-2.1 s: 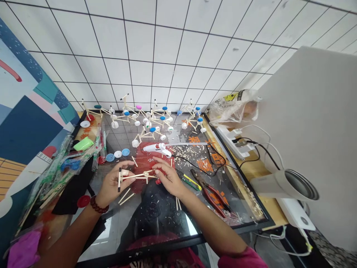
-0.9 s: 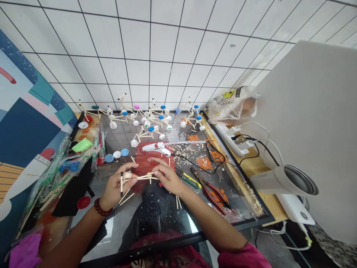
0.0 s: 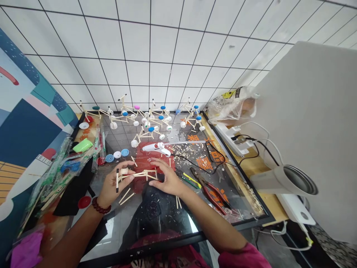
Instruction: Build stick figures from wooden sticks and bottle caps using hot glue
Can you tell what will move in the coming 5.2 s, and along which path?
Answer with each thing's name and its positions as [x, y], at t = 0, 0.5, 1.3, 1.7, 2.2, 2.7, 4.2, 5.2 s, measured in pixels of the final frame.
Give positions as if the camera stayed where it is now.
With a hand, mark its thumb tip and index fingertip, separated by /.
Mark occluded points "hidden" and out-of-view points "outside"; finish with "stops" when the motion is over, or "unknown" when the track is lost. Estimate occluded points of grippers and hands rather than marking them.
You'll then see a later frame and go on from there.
left hand: [133, 175]/[135, 175] [133, 174]/[134, 171] [135, 176]/[128, 156] [135, 177]/[128, 155] [134, 182]/[127, 155] [128, 186]/[126, 156] [119, 183]/[116, 156] [134, 177]/[134, 180]
right hand: [149, 184]/[150, 164] [150, 179]/[149, 169] [150, 183]/[150, 163] [150, 186]/[151, 161] [154, 190]/[154, 155] [157, 186]/[157, 167] [155, 177]/[158, 172] [151, 179]/[151, 181]

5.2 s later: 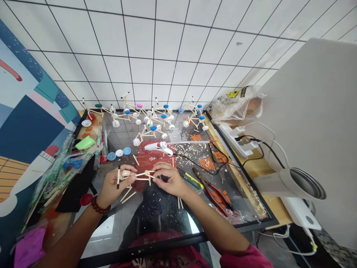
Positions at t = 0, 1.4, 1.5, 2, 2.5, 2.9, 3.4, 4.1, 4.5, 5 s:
left hand: [136, 176]/[136, 179] [137, 175]/[137, 170] [137, 174]/[137, 172] [135, 173]/[136, 173] [134, 173]/[134, 172] [132, 171]/[131, 171] [133, 175]/[131, 163] [132, 182]/[132, 159] stops
right hand: [153, 179]/[153, 180] [153, 175]/[153, 168] [153, 175]/[153, 167] [153, 174]/[154, 167] [153, 174]/[155, 166] [152, 181]/[156, 157] [153, 184]/[155, 155] [156, 185]/[158, 154] stops

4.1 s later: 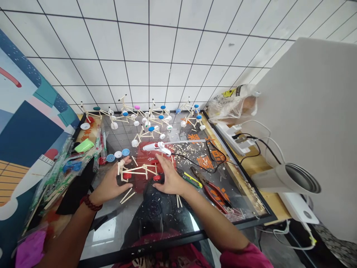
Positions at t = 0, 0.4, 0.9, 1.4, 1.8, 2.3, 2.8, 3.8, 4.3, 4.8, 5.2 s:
left hand: [131, 182]/[130, 159] [130, 181]/[129, 157] [131, 179]/[129, 160] [127, 177]/[125, 160] [129, 176]/[127, 163] [128, 178]/[126, 158] [125, 180]/[123, 158] [119, 179]/[115, 152] [108, 167]/[94, 144] [116, 178]/[109, 148] [124, 178]/[119, 152]

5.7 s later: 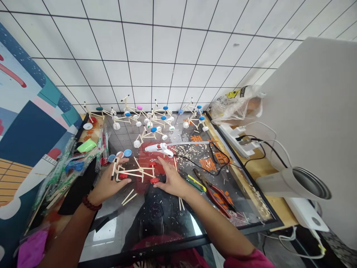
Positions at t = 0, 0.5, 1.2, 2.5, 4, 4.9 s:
left hand: [130, 177]/[128, 160] [133, 175]/[130, 160] [135, 175]/[135, 177] [136, 177]/[137, 181] [133, 178]/[132, 173] [127, 190]/[128, 160]
right hand: [154, 187]/[157, 156] [152, 190]/[156, 159] [150, 181]/[149, 176] [153, 179]/[151, 180] [158, 172]/[156, 163] [160, 190]/[158, 157]

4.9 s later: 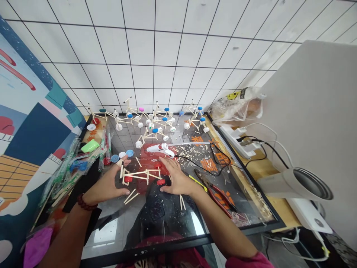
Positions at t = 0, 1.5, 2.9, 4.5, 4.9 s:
magenta clay packet: [38, 245] [38, 245] [38, 245] [38, 245] [45, 240]
left hand: [129, 189]/[130, 160] [129, 180]/[128, 157] outside outside [56, 248]/[40, 242]
right hand: [161, 190]/[159, 157] [154, 194]/[156, 159] outside/[131, 251] [170, 230]/[171, 229] [170, 228]/[170, 226]

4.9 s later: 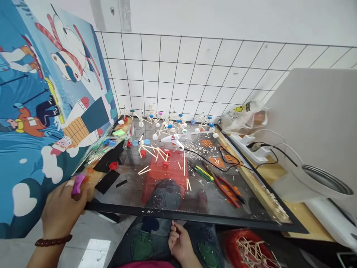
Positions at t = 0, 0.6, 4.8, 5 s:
magenta clay packet: [79, 184] hidden [85, 179] [85, 179]
blue clay packet: [109, 143] [109, 143] [186, 217] [182, 207]
right hand: [174, 222]/[175, 222] [169, 221]/[169, 225] [194, 244]/[188, 237] [188, 231]/[179, 232]

